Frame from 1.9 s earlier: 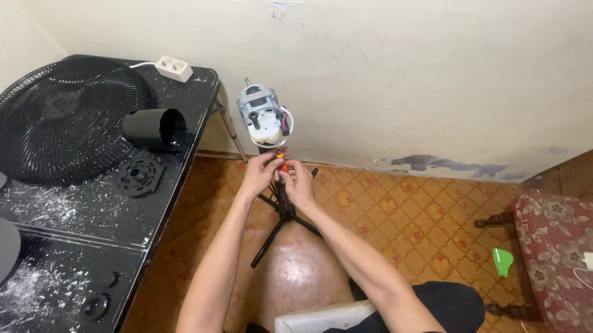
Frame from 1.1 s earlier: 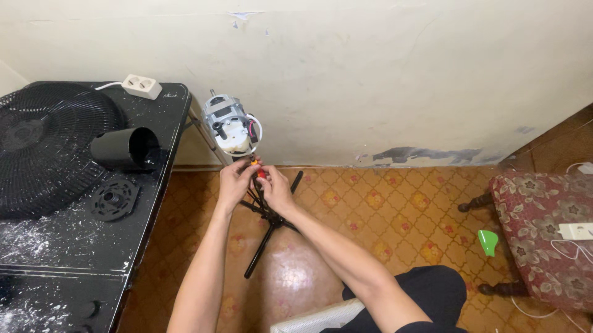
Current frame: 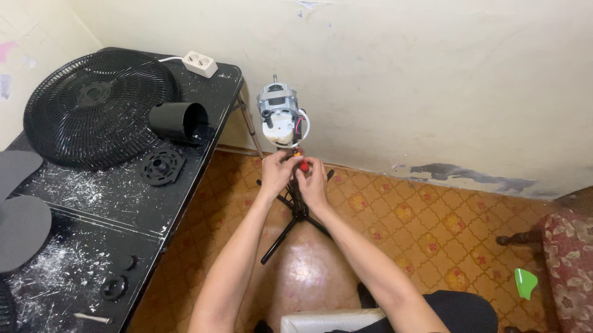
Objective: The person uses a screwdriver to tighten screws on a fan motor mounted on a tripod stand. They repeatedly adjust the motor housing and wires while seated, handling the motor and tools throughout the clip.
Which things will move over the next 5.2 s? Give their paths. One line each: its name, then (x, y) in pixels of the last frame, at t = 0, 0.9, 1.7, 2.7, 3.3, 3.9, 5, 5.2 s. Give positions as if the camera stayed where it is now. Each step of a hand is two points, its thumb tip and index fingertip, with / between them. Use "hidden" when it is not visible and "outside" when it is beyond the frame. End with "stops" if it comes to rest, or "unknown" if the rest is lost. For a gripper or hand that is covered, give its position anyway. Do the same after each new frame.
fan motor on black stand: (281, 118) (286, 116) (306, 117) (280, 128) (278, 123) (308, 131) (317, 105) (321, 101)
small orange and red screwdriver: (301, 161) (296, 163) (316, 163) (305, 163) (310, 149) (326, 157) (333, 137) (336, 134)
left hand: (298, 157)/(300, 152) (282, 111)/(277, 94) (315, 150)/(302, 97) (297, 168)/(297, 150) (301, 146)/(276, 146) (303, 154)/(275, 127) (338, 105)/(318, 83) (343, 102)/(321, 82)
right hand: (298, 169)/(305, 160) (291, 168)/(297, 162) (312, 163)/(317, 158) (305, 167)/(310, 158) (311, 153)/(310, 143) (321, 157)/(326, 152) (332, 137)/(331, 140) (334, 136)/(335, 135)

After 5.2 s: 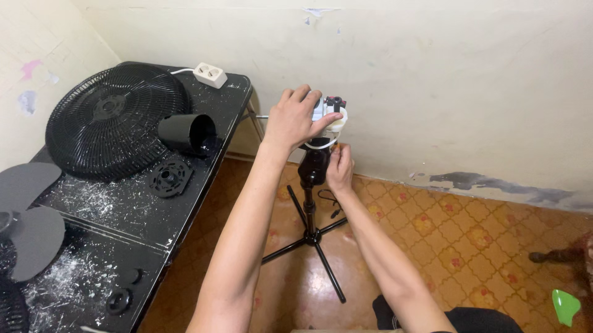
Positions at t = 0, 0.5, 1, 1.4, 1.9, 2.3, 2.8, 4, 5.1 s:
fan motor on black stand: (317, 117) (321, 119) (318, 131) (304, 147) (303, 154) (304, 154) (303, 149) (275, 156) (275, 154)
small orange and red screwdriver: (337, 148) (338, 151) (336, 162) (333, 171) (339, 168) (342, 161) (340, 163) (315, 177) (317, 172)
left hand: (340, 119)/(318, 98) (343, 117)/(321, 98) (330, 134)/(317, 109) (297, 143)/(299, 128) (293, 144)/(298, 133) (293, 143)/(298, 133) (311, 201)/(275, 188) (276, 191)/(271, 184) (277, 192)/(259, 180)
right hand: (336, 150)/(337, 149) (338, 151)/(336, 151) (337, 160)/(336, 151) (328, 165)/(322, 159) (331, 160)/(325, 158) (330, 156)/(325, 153) (329, 156)/(321, 152) (298, 183)/(295, 178) (299, 178)/(299, 174)

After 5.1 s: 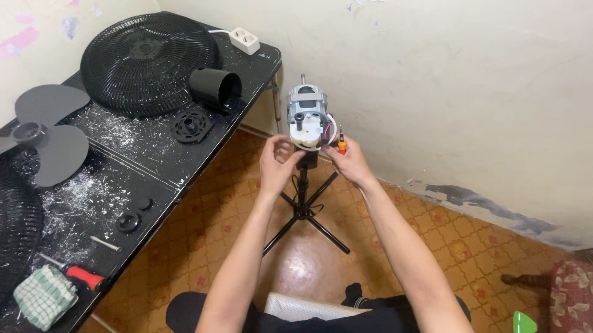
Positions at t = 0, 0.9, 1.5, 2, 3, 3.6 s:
left hand: (302, 154)/(287, 140) (313, 154)/(309, 141) (314, 158)/(313, 146) stops

